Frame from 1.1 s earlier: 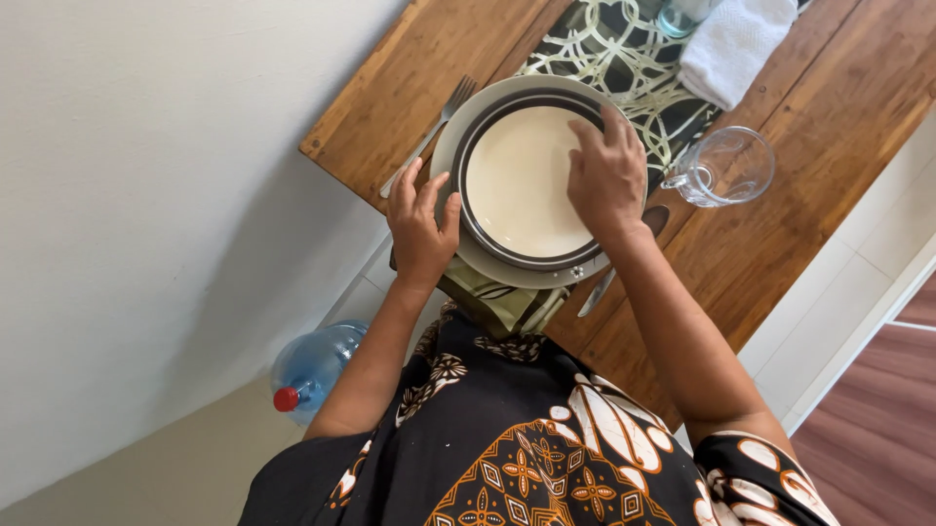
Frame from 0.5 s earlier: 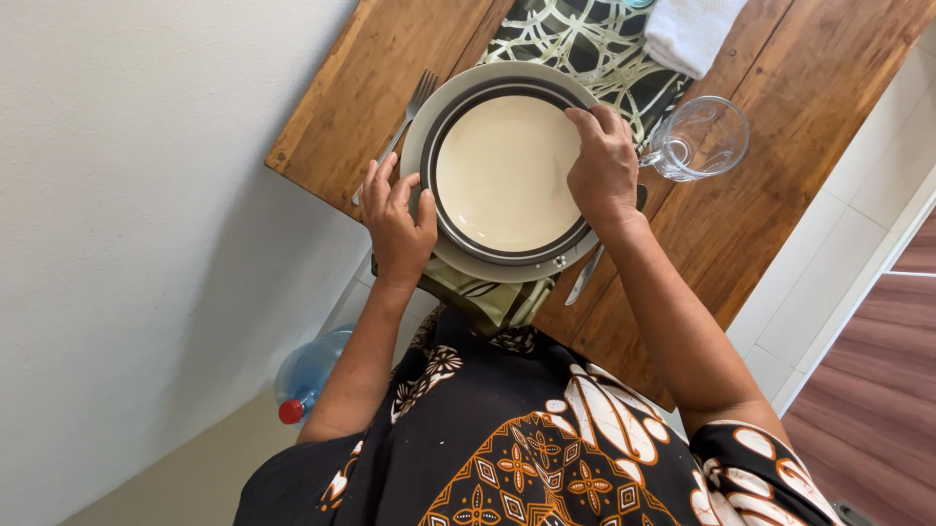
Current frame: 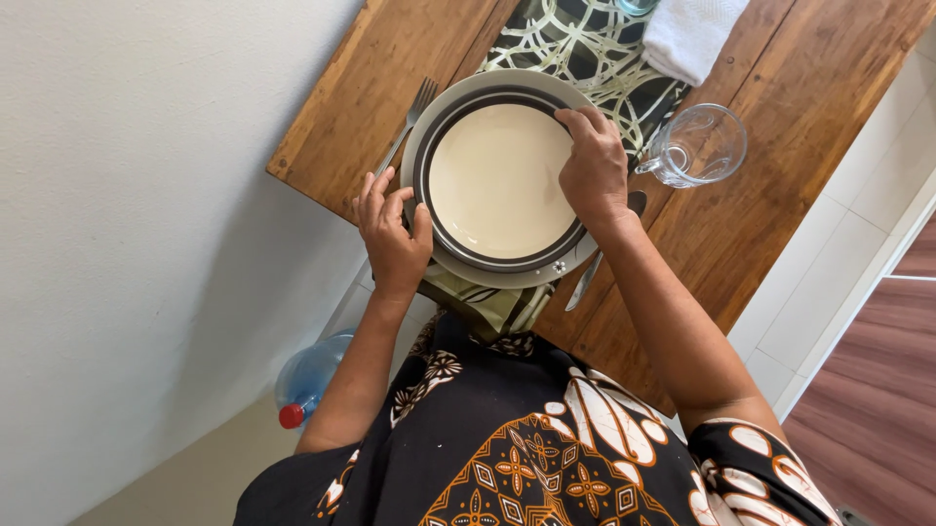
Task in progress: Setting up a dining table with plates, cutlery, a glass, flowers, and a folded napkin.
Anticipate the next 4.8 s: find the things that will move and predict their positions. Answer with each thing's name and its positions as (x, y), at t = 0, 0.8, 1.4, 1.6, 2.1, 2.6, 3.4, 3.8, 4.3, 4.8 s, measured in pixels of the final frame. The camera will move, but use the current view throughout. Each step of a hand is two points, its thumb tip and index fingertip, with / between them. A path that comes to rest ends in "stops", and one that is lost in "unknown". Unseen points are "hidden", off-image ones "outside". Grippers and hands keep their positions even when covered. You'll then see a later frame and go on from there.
cream plate with dark striped rim: (503, 178) (505, 175) (513, 181) (519, 187) (550, 194) stops
clear glass mug: (698, 148) (698, 148) (698, 148) (698, 148) (698, 148) (705, 136) (721, 142) (726, 145) (737, 181) (737, 181)
left hand: (421, 207)/(413, 195) (417, 188)/(411, 177) (415, 152)/(419, 133) (439, 150)/(441, 126) (535, 176)/(536, 147) (630, 276)/(668, 259) (632, 282)/(662, 262) (635, 287)/(670, 267) (674, 316)/(712, 298) (681, 353)/(715, 337)
right hand: (581, 145)/(562, 113) (578, 144)/(567, 108) (578, 140)/(577, 102) (584, 141)/(587, 103) (630, 160)/(640, 126) (743, 137)/(778, 105) (767, 154)/(781, 107) (760, 153)/(784, 108) (780, 199)/(827, 161) (781, 273)/(824, 242)

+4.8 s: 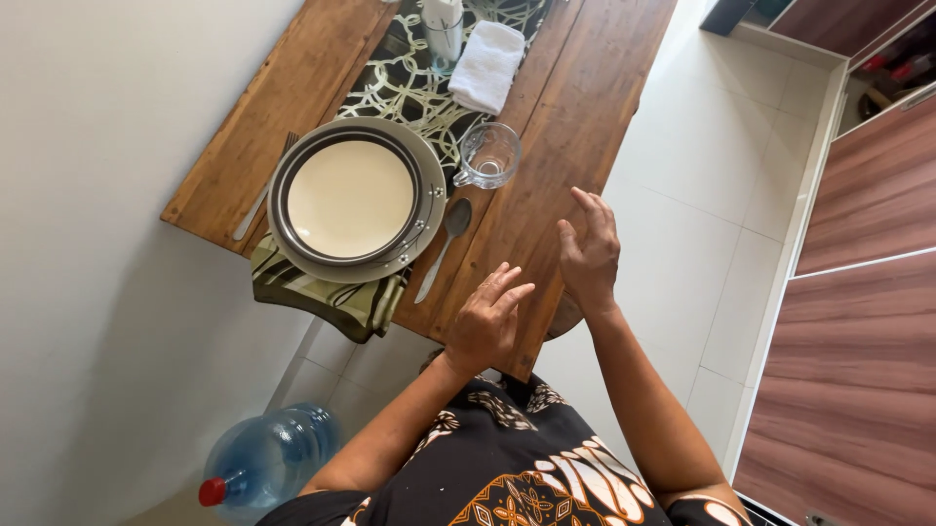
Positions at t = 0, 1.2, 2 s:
left hand: (510, 307)/(528, 285) (684, 302)/(700, 283) (703, 164)/(713, 144)
right hand: (564, 223)/(578, 190) (741, 275)/(751, 247) (803, 153)/(808, 126)

